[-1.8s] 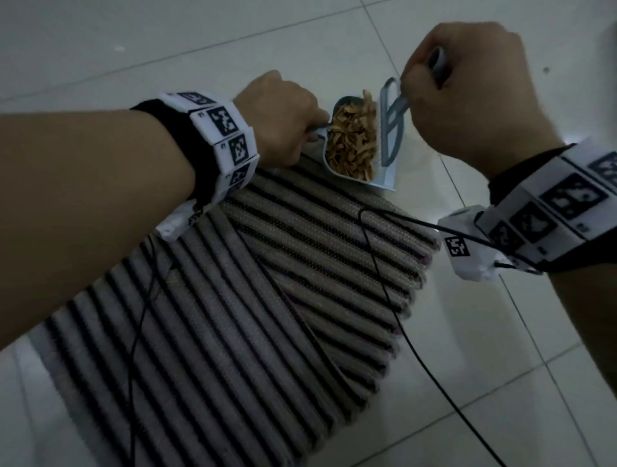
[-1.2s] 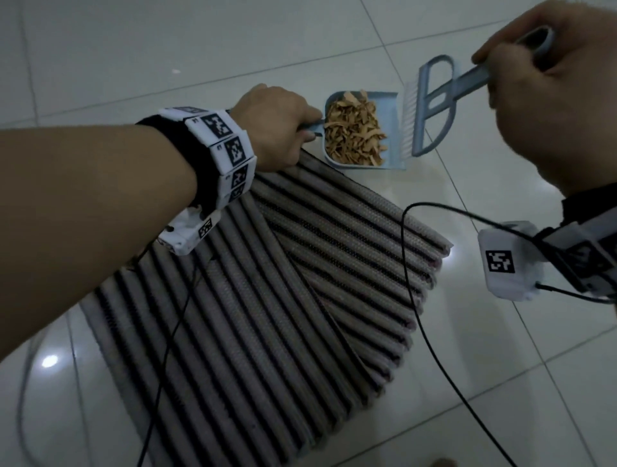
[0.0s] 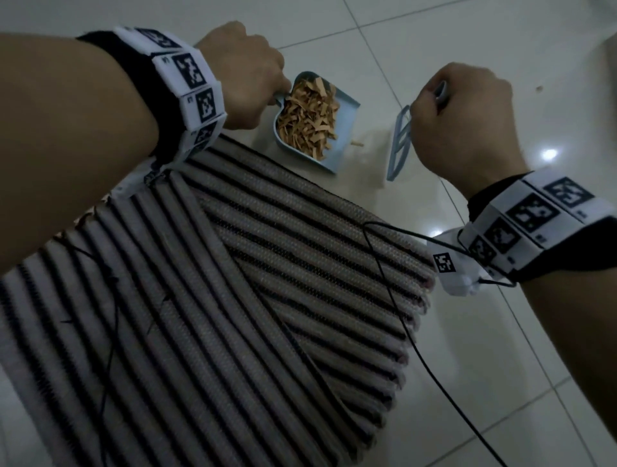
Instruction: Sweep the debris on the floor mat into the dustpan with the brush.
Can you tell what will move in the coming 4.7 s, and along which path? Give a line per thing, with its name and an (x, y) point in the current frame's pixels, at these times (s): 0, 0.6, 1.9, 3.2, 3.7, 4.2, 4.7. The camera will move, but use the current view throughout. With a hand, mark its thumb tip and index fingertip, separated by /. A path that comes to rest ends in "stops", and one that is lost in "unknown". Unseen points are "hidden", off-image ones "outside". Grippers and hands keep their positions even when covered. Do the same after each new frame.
light blue dustpan: (315, 121) (310, 123) (100, 17) (131, 86) (130, 109) (158, 137) (163, 173)
small blue hand brush: (403, 138) (394, 126) (244, 242) (183, 373) (251, 291) (269, 268) (295, 171)
striped floor mat: (227, 313) (227, 313) (227, 313) (241, 325) (252, 303) (246, 295) (246, 295)
pile of brown debris chips: (308, 117) (303, 120) (72, 17) (110, 92) (107, 113) (140, 142) (150, 178)
left hand: (263, 93)/(276, 89) (259, 102)/(271, 93) (2, 26)/(20, 33) (29, 90)/(54, 79) (29, 110)/(48, 93) (73, 141)/(91, 131) (90, 206)/(112, 193)
right hand: (433, 87)/(426, 103) (436, 74)/(423, 87) (287, 214)/(277, 232) (213, 374)/(215, 356) (280, 277)/(277, 274) (300, 240)/(298, 249) (352, 120)/(340, 146)

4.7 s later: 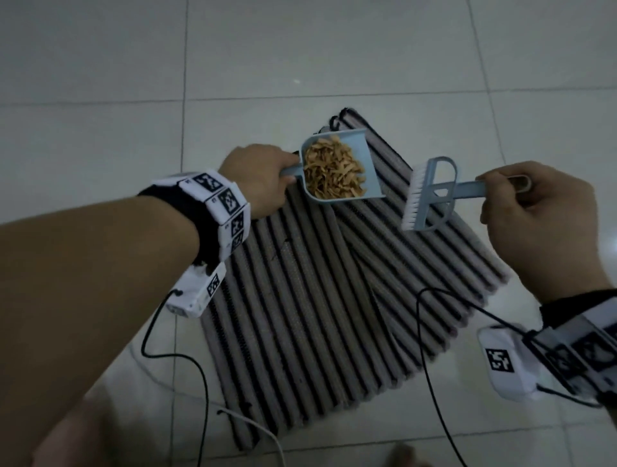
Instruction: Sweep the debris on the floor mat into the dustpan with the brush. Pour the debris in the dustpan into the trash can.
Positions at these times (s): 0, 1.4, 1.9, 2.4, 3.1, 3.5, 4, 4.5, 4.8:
light blue dustpan: (338, 167) outside outside outside outside outside outside outside outside
small blue hand brush: (441, 194) outside outside outside outside outside outside outside outside
pile of brown debris chips: (333, 168) outside outside outside stops
left hand: (292, 175)/(299, 169) outside outside outside outside outside outside outside outside

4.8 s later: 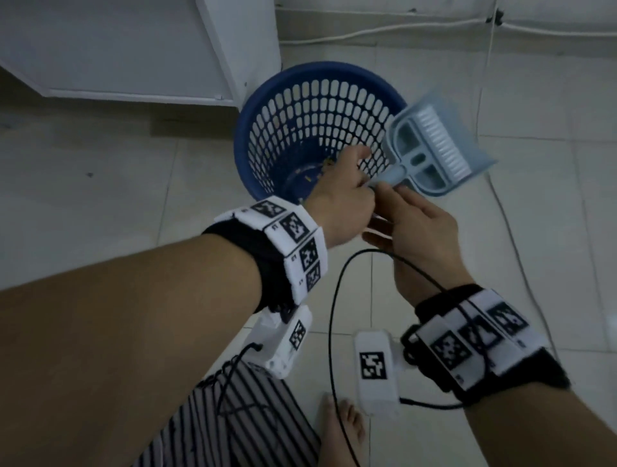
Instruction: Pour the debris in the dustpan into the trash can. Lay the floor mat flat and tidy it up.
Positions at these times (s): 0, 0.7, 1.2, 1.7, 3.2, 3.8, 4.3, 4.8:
light blue dustpan: (434, 146) (413, 228) (393, 211) stops
small blue hand brush: (422, 156) (412, 236) (392, 214) stops
striped floor mat: (241, 424) (241, 424) (241, 424) (241, 424) outside (239, 427) (244, 443) (235, 438)
left hand: (372, 191)/(375, 150) (365, 291)/(359, 281) (315, 284)/(310, 277) (301, 317)/(298, 305) outside/(228, 457) (196, 463)/(189, 417) outside/(223, 461) outside/(178, 441)
right hand: (381, 186)/(371, 187) (407, 272)/(405, 269) (391, 242)/(389, 241) (372, 311)/(376, 312) outside/(238, 449) (255, 448)/(284, 403) outside/(284, 430) outside/(279, 448)

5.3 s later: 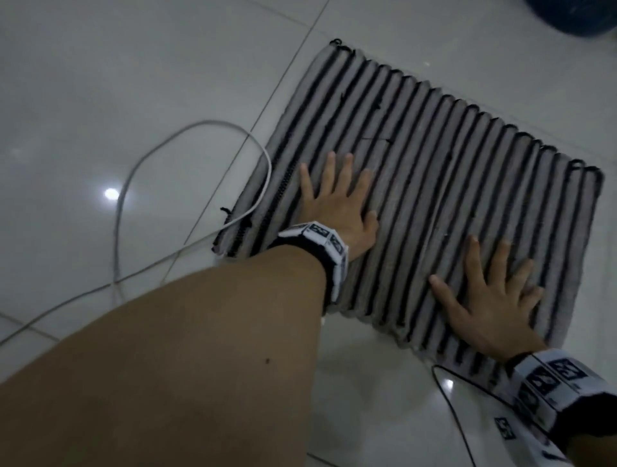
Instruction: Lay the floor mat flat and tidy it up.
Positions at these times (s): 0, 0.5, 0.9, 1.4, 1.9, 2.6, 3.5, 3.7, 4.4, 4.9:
striped floor mat: (416, 207) (403, 219) (411, 222) (417, 229) (425, 232) (432, 217) stops
left hand: (373, 213)/(368, 170) (335, 223)/(327, 179) (300, 239)/(292, 190) (307, 240)/(293, 186) (345, 163)/(334, 118) (363, 146)/(351, 104) (324, 231)/(318, 181) (319, 232)/(313, 183) (321, 212)/(318, 159) (319, 239)/(320, 184)
right hand: (437, 281)/(472, 241) (449, 311)/(472, 265) (468, 332)/(481, 296) (475, 318)/(509, 275) (507, 220)/(526, 188) (498, 208)/(528, 172) (487, 329)/(509, 275) (486, 330)/(506, 276) (504, 281)/(537, 243) (480, 318)/(507, 268)

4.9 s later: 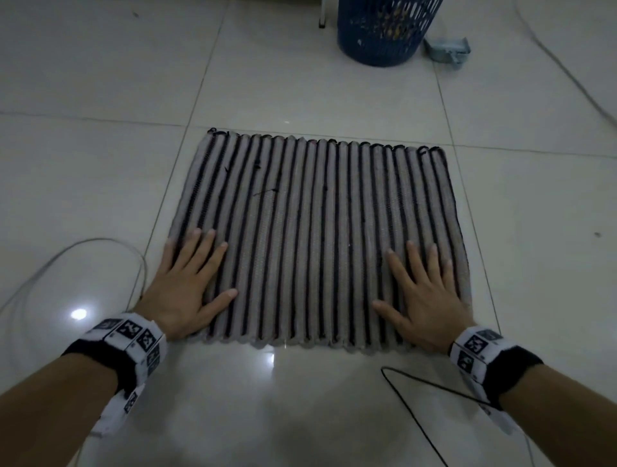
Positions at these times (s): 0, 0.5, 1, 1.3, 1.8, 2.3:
left hand: (231, 290)/(221, 245) (226, 280)/(218, 245) (245, 211)/(231, 174) (244, 208)/(230, 173) (242, 206)/(227, 171) (243, 211)/(224, 175)
right hand: (378, 303)/(392, 254) (389, 293)/(404, 250) (372, 205)/(391, 176) (371, 203)/(391, 172) (371, 201)/(391, 172) (373, 205)/(396, 172)

